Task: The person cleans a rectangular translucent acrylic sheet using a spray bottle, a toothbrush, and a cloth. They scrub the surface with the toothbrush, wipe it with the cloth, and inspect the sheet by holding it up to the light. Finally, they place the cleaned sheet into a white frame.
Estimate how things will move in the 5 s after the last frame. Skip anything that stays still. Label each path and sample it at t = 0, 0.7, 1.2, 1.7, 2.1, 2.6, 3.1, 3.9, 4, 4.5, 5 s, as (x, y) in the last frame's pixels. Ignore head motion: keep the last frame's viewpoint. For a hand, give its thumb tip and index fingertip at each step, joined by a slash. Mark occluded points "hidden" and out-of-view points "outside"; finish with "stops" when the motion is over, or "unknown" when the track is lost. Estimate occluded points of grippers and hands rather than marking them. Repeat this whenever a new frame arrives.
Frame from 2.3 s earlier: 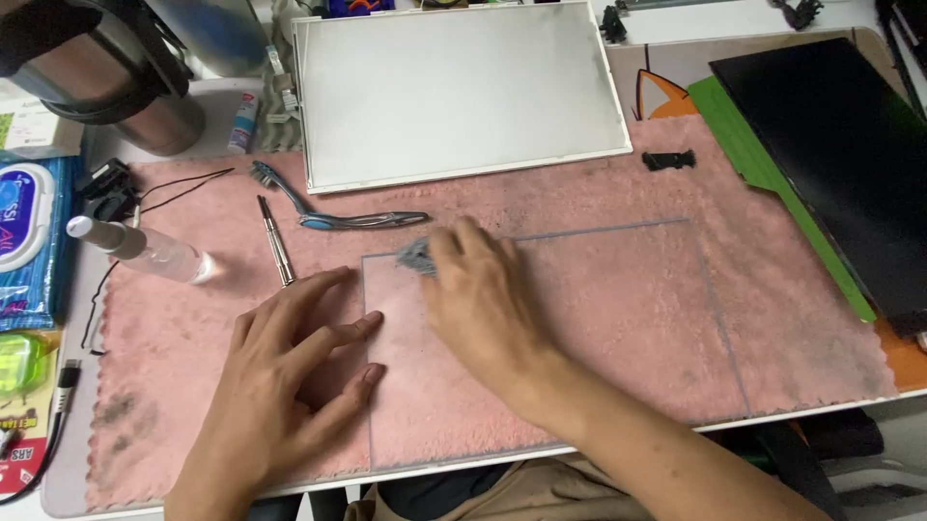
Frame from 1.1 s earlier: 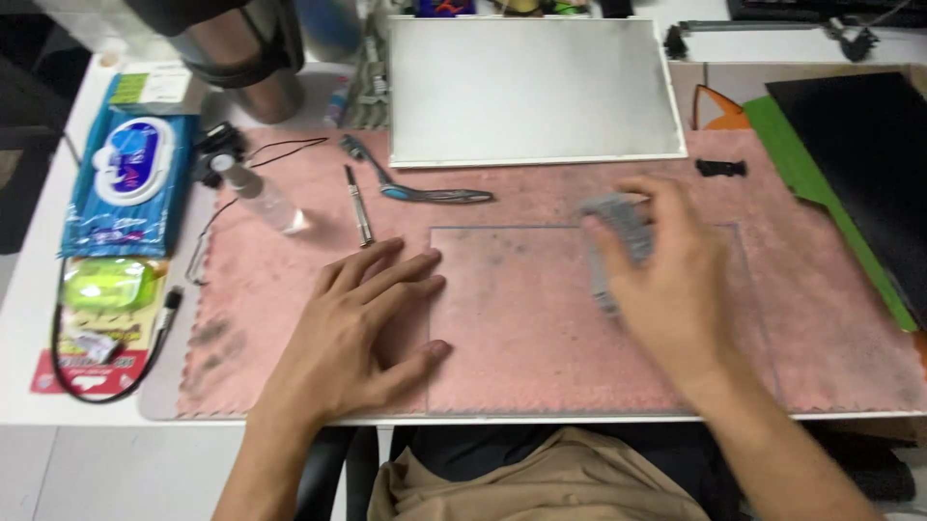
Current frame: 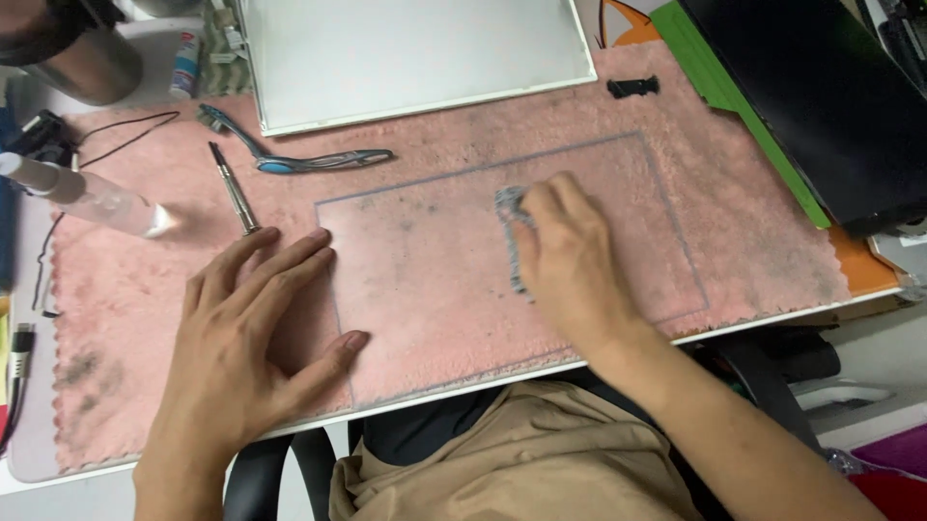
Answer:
translucent acrylic sheet: (504, 263) (492, 284) (492, 277) (498, 269) (503, 263) (512, 273) (512, 273) (566, 227) (572, 212) (576, 115) outside
grey cloth: (516, 232) (564, 252) (307, 394) (477, 325) (654, 287) (749, 197) (789, 167) stops
left hand: (358, 343)/(330, 253) (340, 355)/(321, 258) (339, 392)/(319, 261) (351, 394)/(332, 264) (351, 393)/(335, 266) (299, 324)/(293, 267) (278, 317)/(293, 277) (325, 297)/(340, 292) (322, 289)/(340, 283) (300, 214)/(314, 227) (180, 85)/(215, 103)
right hand: (515, 224)/(517, 215) (574, 195)/(599, 183) (349, 342)/(342, 342) (497, 303)/(478, 290) (674, 278)/(654, 260) (734, 168)/(748, 136) (677, 220)/(666, 175) (731, 182)/(707, 141) (743, 167)/(711, 136) (780, 59)/(738, 29) outside

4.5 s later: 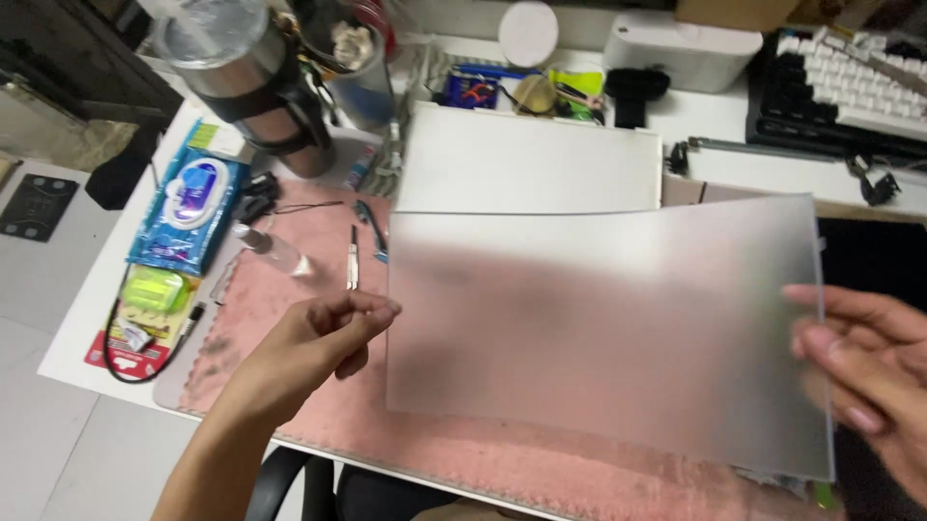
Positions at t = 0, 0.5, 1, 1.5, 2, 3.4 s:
translucent acrylic sheet: (601, 326) (574, 249) (571, 194) (552, 311) (529, 352) (527, 347)
small clear spray bottle: (277, 252) (277, 252) (277, 252) (277, 252) (277, 252) (377, 336)
left hand: (386, 312)/(393, 321) (351, 225)/(366, 234) (342, 201)/(362, 203) (358, 277)/(367, 256) (371, 339)/(373, 314) (331, 349)/(333, 329)
right hand: (816, 338)/(790, 293) (840, 310)/(830, 262) (822, 304)/(830, 280) (768, 363)/(754, 325) (678, 373)/(682, 357) (452, 476)/(487, 358)

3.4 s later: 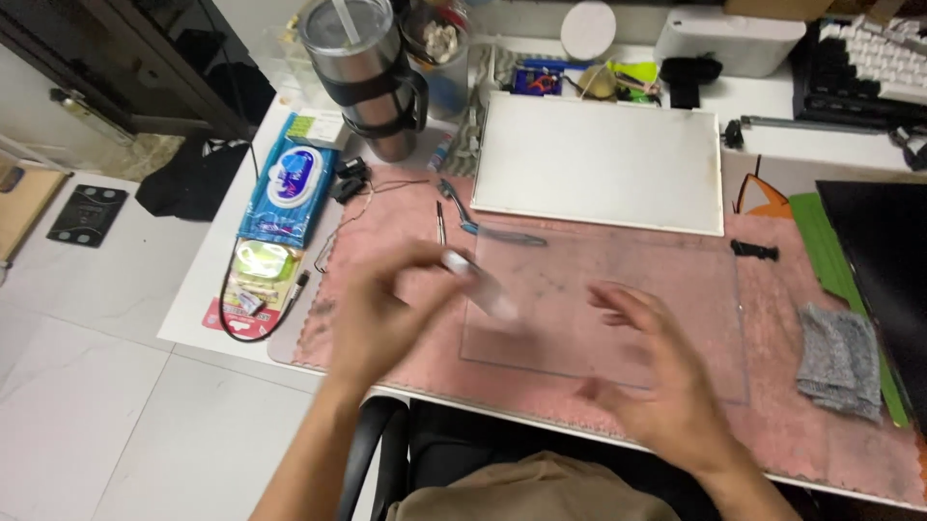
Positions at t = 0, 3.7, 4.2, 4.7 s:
small clear spray bottle: (481, 287) (383, 237) stops
blue and grey toothbrush: (484, 232) (611, 227) (607, 235) (589, 218)
right hand: (573, 394)/(601, 289) (582, 241)/(578, 214) (565, 252)/(567, 245) (538, 257)/(541, 234)

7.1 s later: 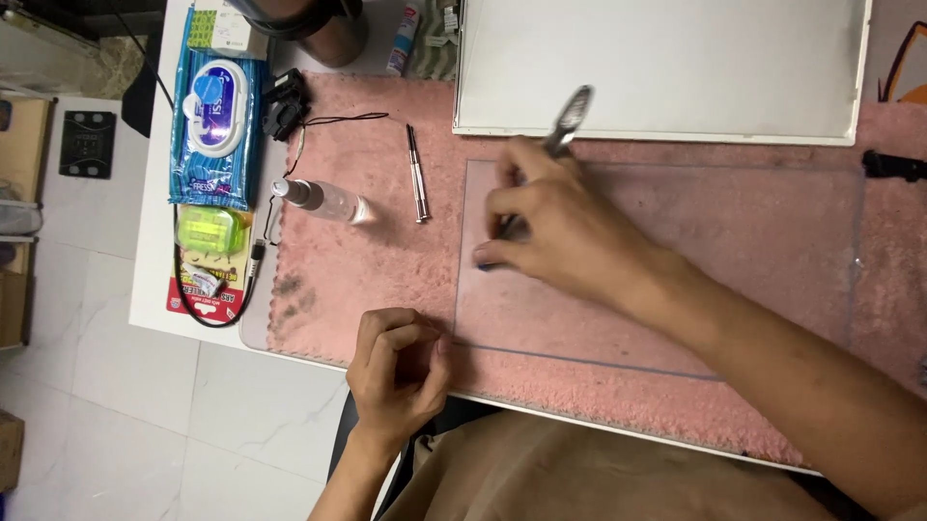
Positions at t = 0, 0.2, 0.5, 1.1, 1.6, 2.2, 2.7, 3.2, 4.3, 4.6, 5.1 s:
translucent acrylic sheet: (659, 268) (649, 265) (634, 266) (624, 268) (624, 268) (626, 268) (630, 268) (629, 268) (623, 270) stops
blue and grey toothbrush: (536, 171) (524, 173) (508, 186) (492, 215) (528, 230) (559, 239) (547, 202) (574, 167) (580, 128) (586, 115) (626, 108)
left hand: (439, 334)/(427, 339) (439, 334)/(425, 338) (427, 328)/(421, 333) (397, 317)/(398, 311) (395, 308)/(392, 295) (440, 323)/(434, 315) (445, 323)/(439, 317) stops
right hand: (474, 260)/(495, 244) (460, 268)/(486, 252) (454, 287)/(476, 265) (451, 325)/(470, 300) (476, 334)/(494, 310) (513, 341)/(530, 320) (497, 308)/(519, 283) (508, 269)/(525, 246) (511, 219)/(529, 196) (510, 197)/(523, 174) (528, 184)/(546, 164)

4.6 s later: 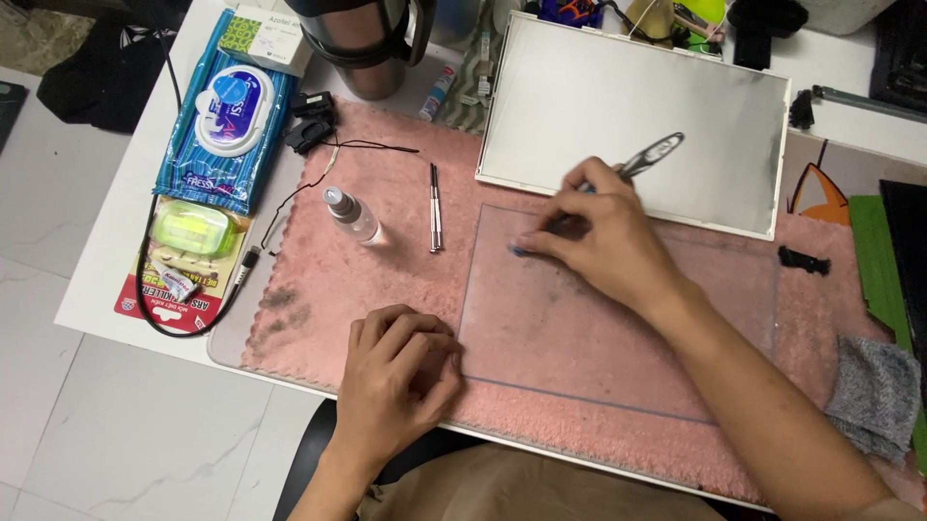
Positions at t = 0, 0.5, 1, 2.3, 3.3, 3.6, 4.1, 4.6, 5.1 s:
blue and grey toothbrush: (598, 184) (631, 184) (651, 192) (624, 229) (596, 285) (588, 299) (633, 301) (631, 277) (657, 239)
right hand: (524, 241)/(536, 224) (541, 232)/(558, 217) (559, 249)/(574, 231) (543, 298)/(556, 288) (532, 367)/(548, 349) (527, 383)/(544, 368) (574, 386)/(588, 367) (572, 357)/(586, 340) (580, 315)/(592, 297)

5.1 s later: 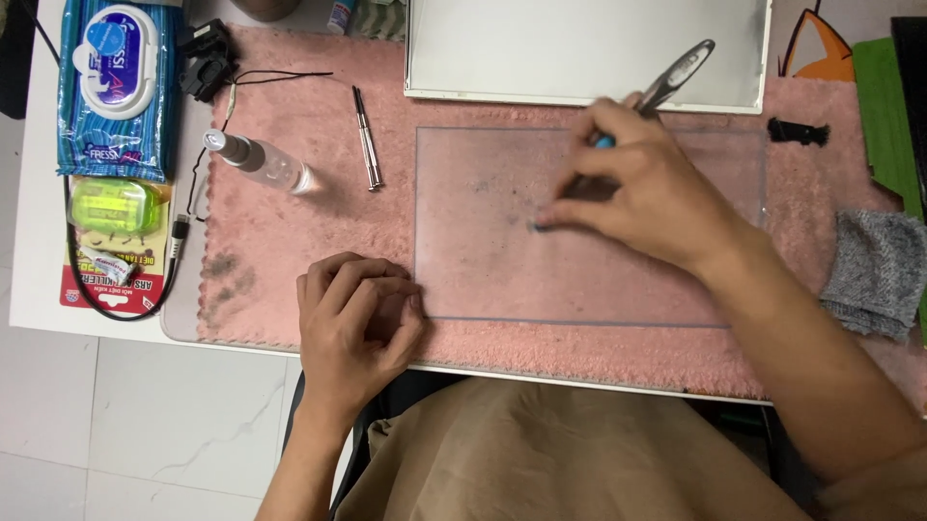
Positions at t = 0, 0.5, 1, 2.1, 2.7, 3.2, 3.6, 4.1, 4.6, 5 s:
blue and grey toothbrush: (618, 130) (599, 135) (622, 78) (669, 123) (645, 169) (663, 181) (638, 212) (685, 225) (657, 224) (693, 197)
right hand: (542, 233)/(554, 211) (538, 231)/(554, 209) (525, 164)/(546, 140) (573, 192)/(593, 174) (571, 251)/(587, 234) (571, 269)/(586, 253) (569, 304)/(583, 290) (608, 315)/(620, 298) (605, 313)/(615, 292) (621, 285)/(631, 269)

